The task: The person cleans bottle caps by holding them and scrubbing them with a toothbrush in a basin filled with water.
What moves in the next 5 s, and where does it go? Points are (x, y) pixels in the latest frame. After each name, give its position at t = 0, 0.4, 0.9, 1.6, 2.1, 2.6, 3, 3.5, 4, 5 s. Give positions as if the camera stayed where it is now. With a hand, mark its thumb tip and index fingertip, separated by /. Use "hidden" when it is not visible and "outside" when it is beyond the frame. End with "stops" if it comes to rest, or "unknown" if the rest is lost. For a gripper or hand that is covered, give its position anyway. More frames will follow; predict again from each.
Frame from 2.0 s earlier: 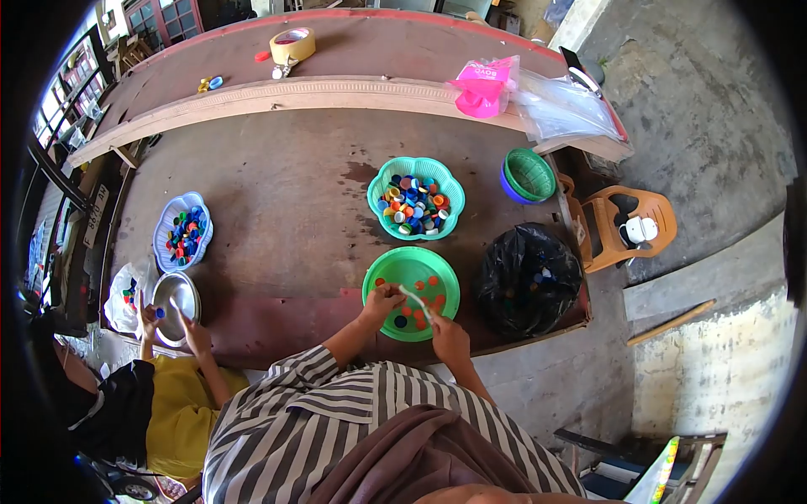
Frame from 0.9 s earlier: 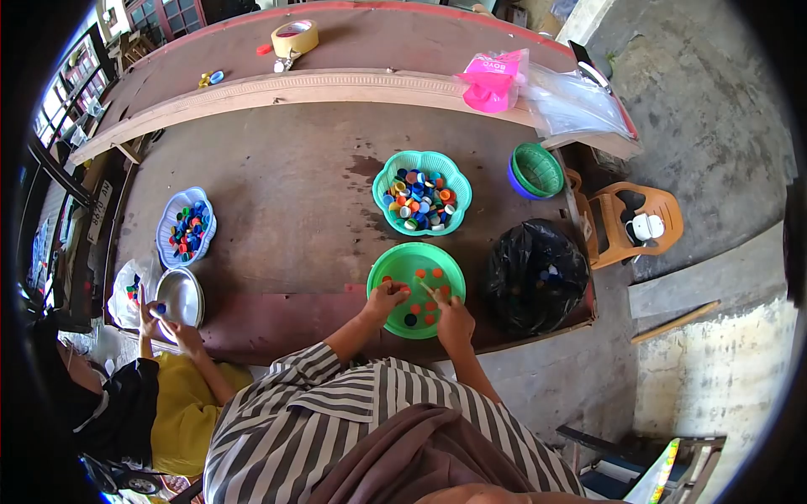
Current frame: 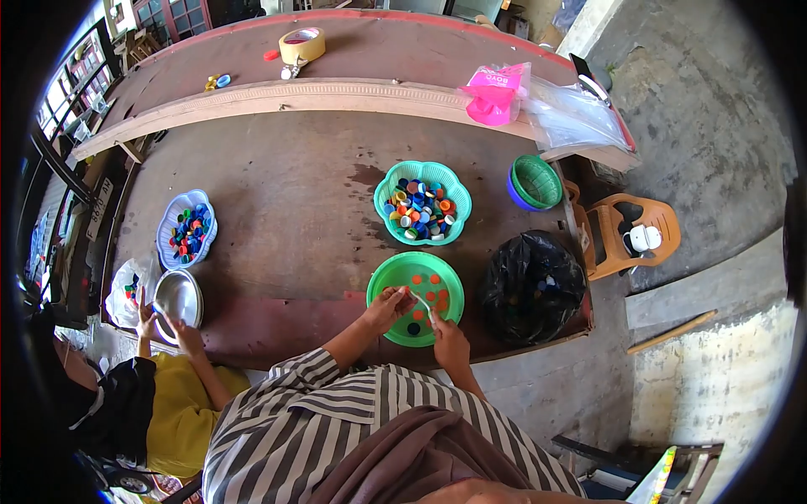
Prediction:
white toothbrush: (427, 307) (424, 303) (424, 299) (434, 305) (444, 312) (438, 315) (428, 318) (438, 304) (455, 292) (463, 279)
orange bottle cap: (406, 292) (405, 290) (401, 290) (403, 298) (406, 306) (407, 309) (404, 309) (412, 301) (414, 299) (426, 246)
left hand: (400, 288)/(407, 291) (402, 287)/(408, 290) (398, 286)/(403, 288) (398, 292)/(404, 295) (410, 301)/(410, 303) (410, 312)/(408, 301) (411, 312)/(410, 303) (413, 308)/(412, 297) (415, 301)/(414, 293) (421, 253)/(420, 242)
right hand: (434, 329)/(433, 312) (435, 326)/(434, 307) (436, 322)/(435, 305) (438, 333)/(439, 314) (448, 338)/(448, 319) (445, 333)/(444, 323) (445, 332)/(444, 322) (454, 318)/(450, 309) (467, 305)/(463, 296) (476, 292)/(472, 283)

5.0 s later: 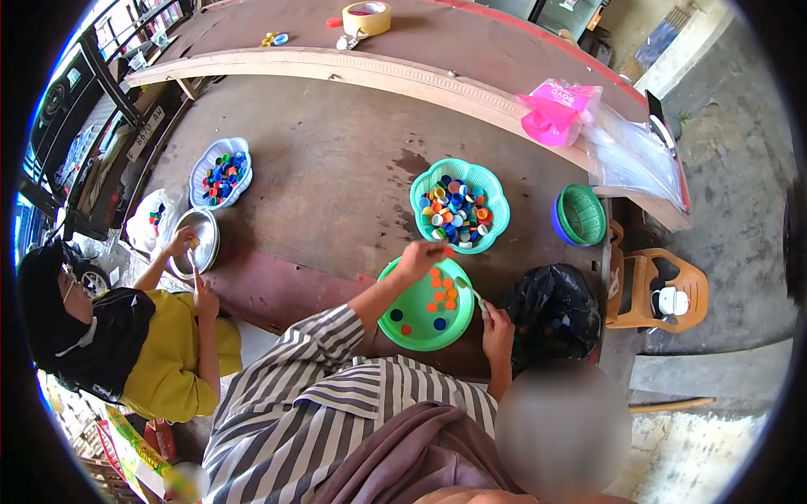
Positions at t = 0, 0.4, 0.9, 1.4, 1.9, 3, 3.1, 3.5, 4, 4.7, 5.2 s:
white toothbrush: (477, 296) (475, 300) (460, 299) (458, 303) (448, 317) (442, 311) (440, 311) (447, 313) stops
orange bottle cap: hidden hidden (415, 287) (419, 300) (426, 297) (420, 296) stops
left hand: (442, 258)/(444, 246) (421, 276)/(426, 267) (414, 295)/(418, 287) (421, 303)/(421, 298) (419, 294)/(427, 296) (415, 291)/(424, 287) (415, 291)/(423, 286) (417, 298)/(424, 295) stops
right hand: (486, 313)/(485, 303) (485, 317)/(485, 307) (469, 320)/(469, 309) (465, 325)/(465, 312) (456, 336)/(457, 324) (451, 334)/(451, 324) (450, 334)/(451, 324) (452, 334)/(453, 323) stops

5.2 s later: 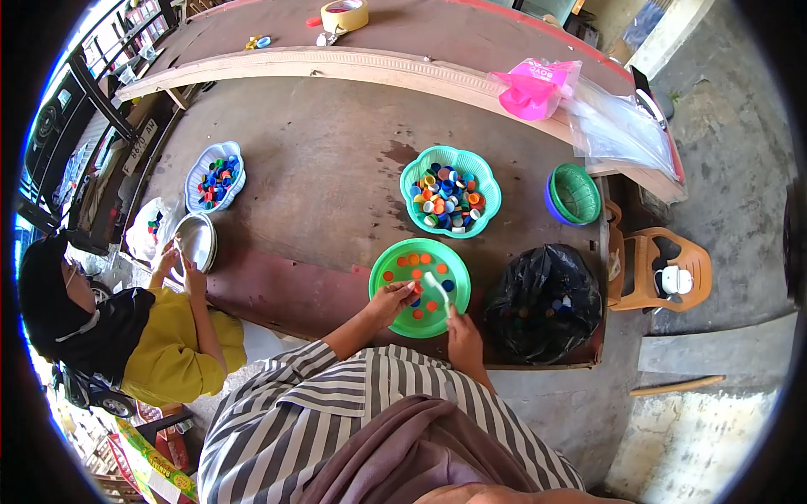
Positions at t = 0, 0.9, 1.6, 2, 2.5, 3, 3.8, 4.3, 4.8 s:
white toothbrush: (444, 294) (445, 298) (480, 277) (468, 281) (446, 288) (446, 299) (448, 304) (447, 304) (442, 298)
left hand: (409, 284)/(417, 285) (411, 282)/(418, 285) (416, 250)/(420, 243) (413, 283)/(415, 274) (421, 287)/(419, 266) (414, 282)/(420, 281) stops
right hand: (449, 325)/(450, 308) (450, 322)/(449, 307) (481, 302)/(485, 288) (471, 298)/(473, 284) (453, 316)/(454, 301) (446, 322)/(447, 307) (451, 325)/(452, 308) (448, 325)/(449, 305) (447, 323)/(447, 304)

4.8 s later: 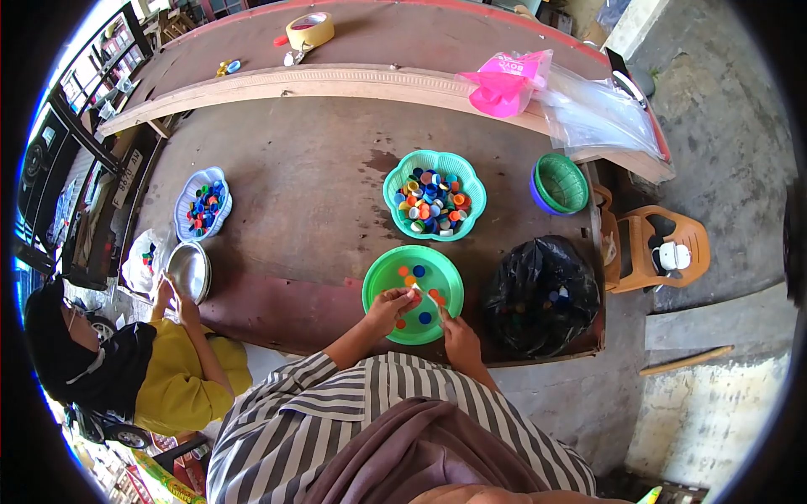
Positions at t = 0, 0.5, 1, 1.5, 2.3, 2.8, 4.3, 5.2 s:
white toothbrush: (435, 304) (435, 299) (460, 277) (464, 277) (423, 305) (432, 305) (435, 298) (436, 305)
orange bottle cap: (415, 295) (415, 293) (423, 246) hidden hidden hidden hidden hidden
orange bottle cap: hidden hidden hidden (398, 274) (403, 292) (408, 298) (410, 295) (412, 303)
left hand: (408, 293)/(413, 291) (406, 291)/(412, 290) (423, 250)/(423, 242) (397, 276)/(402, 263) (402, 288)/(406, 288) (405, 291)/(412, 293) (407, 297)/(412, 291) (411, 306)/(413, 295)
right hand: (443, 328)/(441, 308) (444, 324)/(443, 306) (467, 301)/(469, 285) (473, 301)/(474, 286) (437, 326)/(435, 309) (443, 331)/(442, 314) (452, 323)/(449, 308) (448, 329)/(446, 316)

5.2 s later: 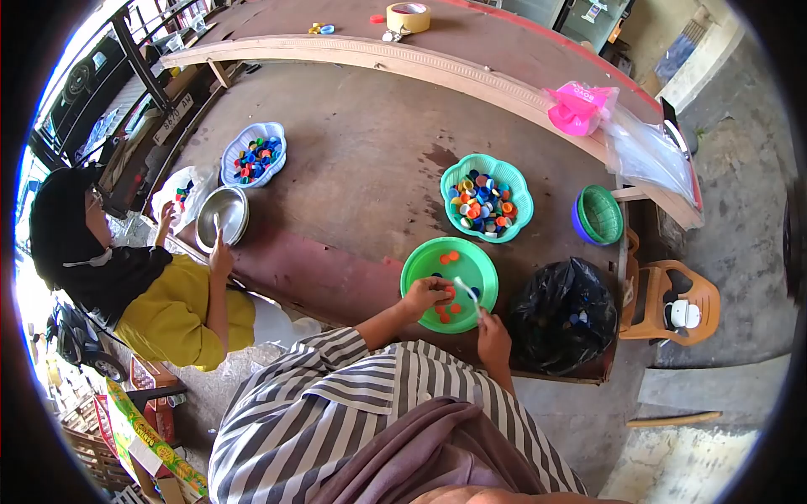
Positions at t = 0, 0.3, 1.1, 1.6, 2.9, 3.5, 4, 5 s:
white toothbrush: (473, 297) (491, 293) (472, 290) (466, 293) (474, 287) (512, 260) (522, 265) (468, 286)
orange bottle cap: (449, 291) (447, 285) (452, 274) (451, 279) (453, 276) (485, 221) hidden hidden
orange bottle cap: hidden hidden hidden hidden hidden (422, 278) (422, 278) (448, 272)
left hand: (448, 294)/(451, 285) (446, 284)/(449, 280) (448, 273)/(453, 271) (448, 274)/(448, 275) (450, 270)/(454, 274) (482, 228)/(481, 223) (434, 264)/(439, 253) (446, 272)/(450, 268)
right hand: (479, 322)/(480, 310) (491, 319)/(495, 307) (476, 320)/(479, 297) (473, 324)/(475, 300) (484, 313)/(484, 291) (512, 288)/(519, 268) (521, 293)/(528, 275) (481, 302)/(484, 292)

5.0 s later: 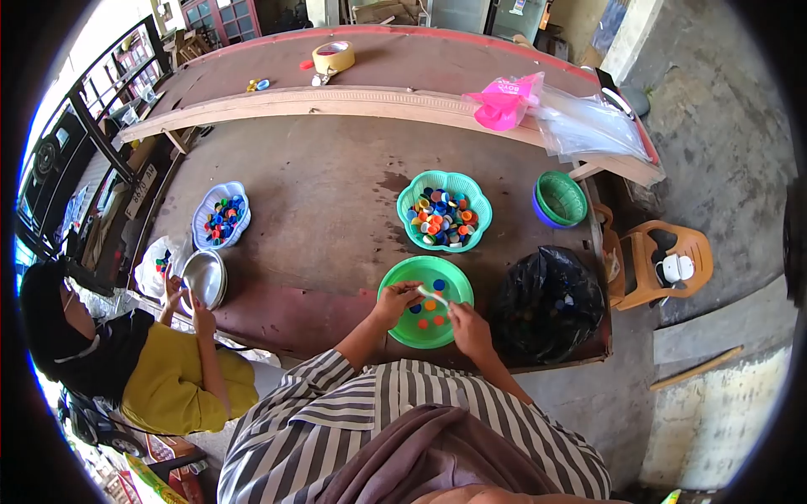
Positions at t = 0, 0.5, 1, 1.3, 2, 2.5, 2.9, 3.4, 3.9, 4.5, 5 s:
orange bottle cap: (419, 290) (425, 297) (422, 296) (423, 295) (417, 295) (423, 297) (420, 296) (424, 295) (427, 297) (424, 302) (420, 306)
left hand: (417, 291)/(420, 285) (418, 291)/(421, 290) (418, 293)/(421, 287) (419, 294)/(422, 290) (413, 293)/(420, 292) (417, 294)/(425, 293) (416, 293)/(423, 293) (418, 293)/(425, 294) (421, 294)/(429, 294) (428, 307)/(426, 297) (424, 313)/(422, 304)
right hand: (456, 311)/(457, 301) (452, 315)/(448, 294) (449, 320)/(446, 298) (453, 318)/(452, 296) (446, 321)/(444, 298) (454, 319)/(453, 297) (443, 324)/(440, 300) (451, 320)/(449, 298) (458, 317)/(458, 292) (458, 318)/(452, 299) (459, 317)/(453, 299)

